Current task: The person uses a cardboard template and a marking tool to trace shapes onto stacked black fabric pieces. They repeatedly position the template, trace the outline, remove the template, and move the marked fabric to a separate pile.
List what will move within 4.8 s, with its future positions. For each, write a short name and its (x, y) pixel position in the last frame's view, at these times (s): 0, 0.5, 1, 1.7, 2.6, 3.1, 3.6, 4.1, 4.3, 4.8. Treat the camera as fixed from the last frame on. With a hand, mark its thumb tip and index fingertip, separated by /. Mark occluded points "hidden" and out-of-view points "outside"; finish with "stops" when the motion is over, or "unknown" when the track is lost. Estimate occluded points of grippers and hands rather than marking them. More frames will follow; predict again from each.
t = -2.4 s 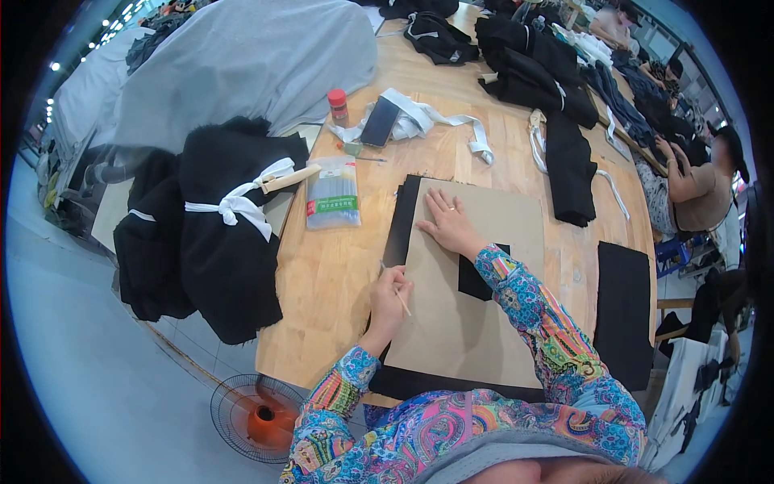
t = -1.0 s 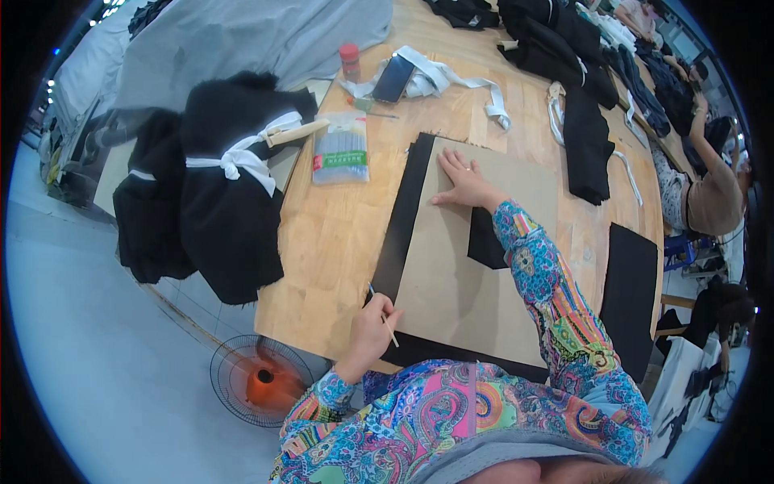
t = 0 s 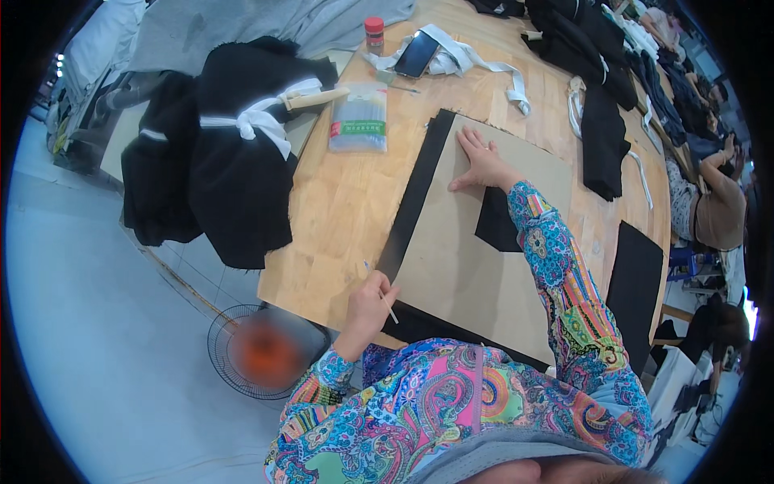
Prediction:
thin marking pen: (382, 294) (379, 296) (376, 297) (374, 297) (428, 210) (475, 193) (508, 187) (509, 190) (489, 181) (456, 172)
left hand: (396, 288)/(384, 291) (392, 292)/(381, 292) (389, 293)/(380, 293) (387, 293)/(377, 293) (441, 226)/(437, 219) (477, 191)/(476, 192) (518, 190)/(512, 187) (517, 192)/(511, 189) (498, 182)/(496, 179) (468, 174)/(464, 171)

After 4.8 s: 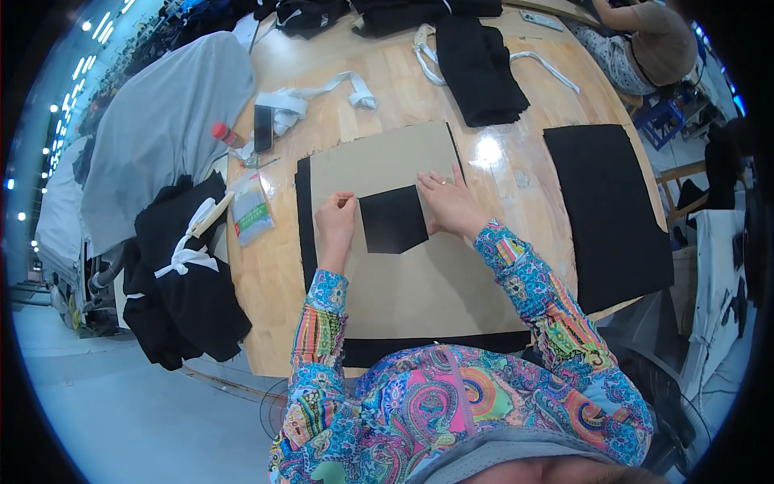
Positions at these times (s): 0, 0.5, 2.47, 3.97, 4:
thin marking pen: (342, 202) (346, 200) (358, 255) (400, 250) (405, 247)
left hand: (352, 197)/(350, 196) (352, 197)/(351, 196) (366, 251)/(365, 250) (405, 247)/(404, 243) (411, 244)/(410, 240)

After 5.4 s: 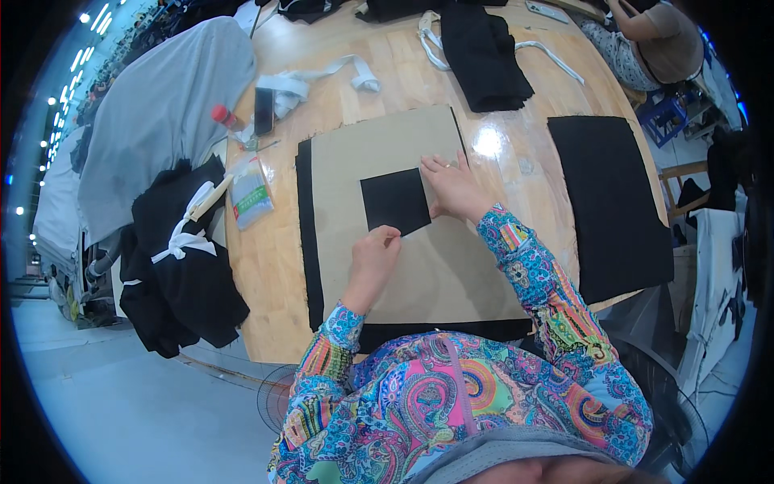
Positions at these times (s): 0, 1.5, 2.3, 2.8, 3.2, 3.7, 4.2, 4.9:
cardboard template with pocket cutout: (403, 219) (403, 219) (401, 216) (275, 175) (205, 219) (215, 227) stops
thin marking pen: (389, 240) (421, 222) hidden hidden hidden (367, 304) (347, 289) (270, 336)
black fabric panel: (397, 202) (397, 202) (397, 202) (397, 202) (397, 202) (397, 202) (402, 225) (535, 257)
left hand: (396, 236)/(395, 233) (426, 218)/(426, 216) (319, 245)/(312, 244) (223, 271)/(212, 268) (233, 281)/(220, 278) (371, 320)/(374, 315) (369, 303)/(361, 297) (324, 297)/(304, 318)
right hand: (439, 216)/(425, 166) (440, 221)/(424, 168) (440, 217)/(425, 166) (428, 241)/(434, 200) (422, 323)/(414, 295) (423, 324)/(414, 295) (434, 311)/(423, 293) (665, 282)/(668, 271)

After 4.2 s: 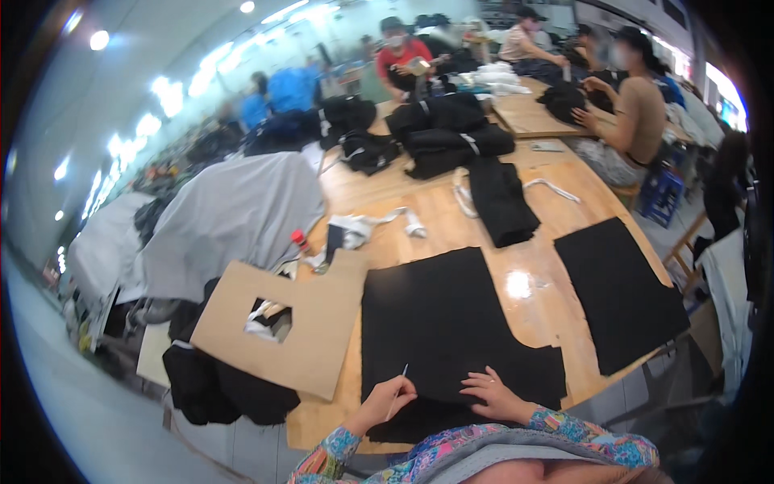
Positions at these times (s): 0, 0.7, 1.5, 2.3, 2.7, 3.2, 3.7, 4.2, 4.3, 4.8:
thin marking pen: (398, 388) (363, 366) (585, 215) (607, 368) (569, 381) hidden hidden hidden hidden hidden
black fabric panel: (445, 339) (616, 266) (615, 200) (618, 296) stops
left hand: (416, 400)/(410, 395) (402, 349)/(391, 354) (599, 232)/(598, 232) (608, 365)/(609, 366) (589, 369)/(587, 367) outside outside outside outside outside
right hand: (472, 409)/(463, 393) (652, 306)/(649, 295) (708, 177)/(701, 169) (692, 314)/(689, 311) (691, 286)/(694, 277) unknown

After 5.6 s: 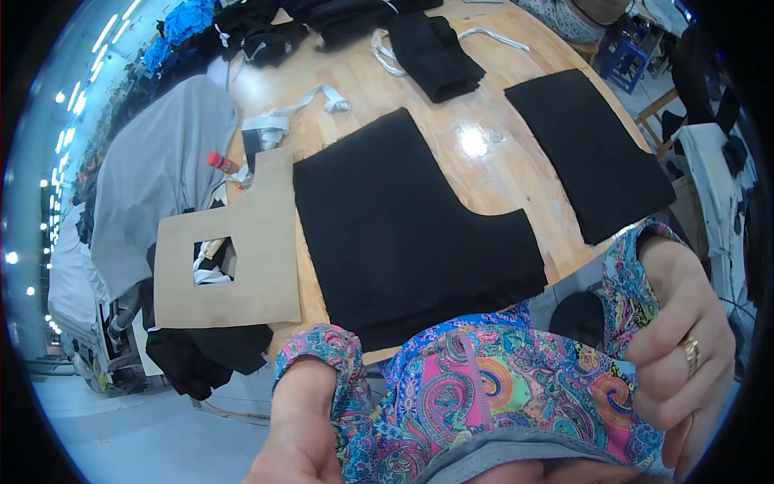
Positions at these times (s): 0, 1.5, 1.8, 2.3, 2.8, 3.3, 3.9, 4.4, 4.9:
right hand: (654, 411)/(663, 390) (664, 459)/(636, 479) (668, 459)/(641, 481) (671, 446)/(642, 464) (677, 441)/(651, 439) (674, 439)/(654, 406) (677, 425)/(654, 433) (680, 426)/(657, 394) (676, 425)/(649, 410)

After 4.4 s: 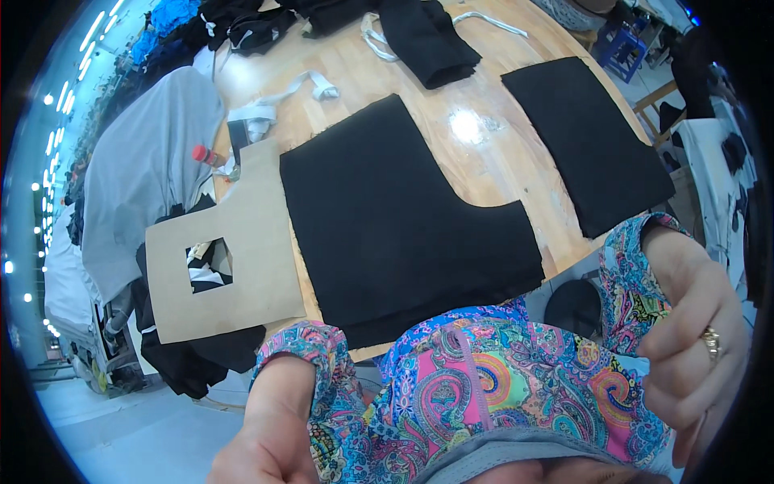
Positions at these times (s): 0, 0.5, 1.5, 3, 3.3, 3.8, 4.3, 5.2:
cardboard template with pocket cutout: (225, 261) (225, 261) (225, 261) (225, 261) (225, 261) (225, 261) (226, 260) (215, 197)
thin marking pen: hidden hidden (493, 280) (522, 263) (530, 260) (249, 338) (250, 349) hidden
black fabric panel: (389, 223) (389, 223) (389, 223) (373, 218) (374, 218) (339, 245) stops
left hand: outside outside (502, 287)/(499, 276) (530, 266)/(525, 263) (534, 269)/(530, 266) (269, 312)/(265, 320) (251, 319)/(251, 333) (184, 329)/(188, 347)
right hand: (672, 449)/(654, 415) (669, 448)/(645, 433) (457, 87)/(450, 83) (408, 109)/(413, 107) (422, 109)/(424, 105) (371, 226)/(353, 196) (377, 318)/(349, 283) (495, 98)/(484, 78)

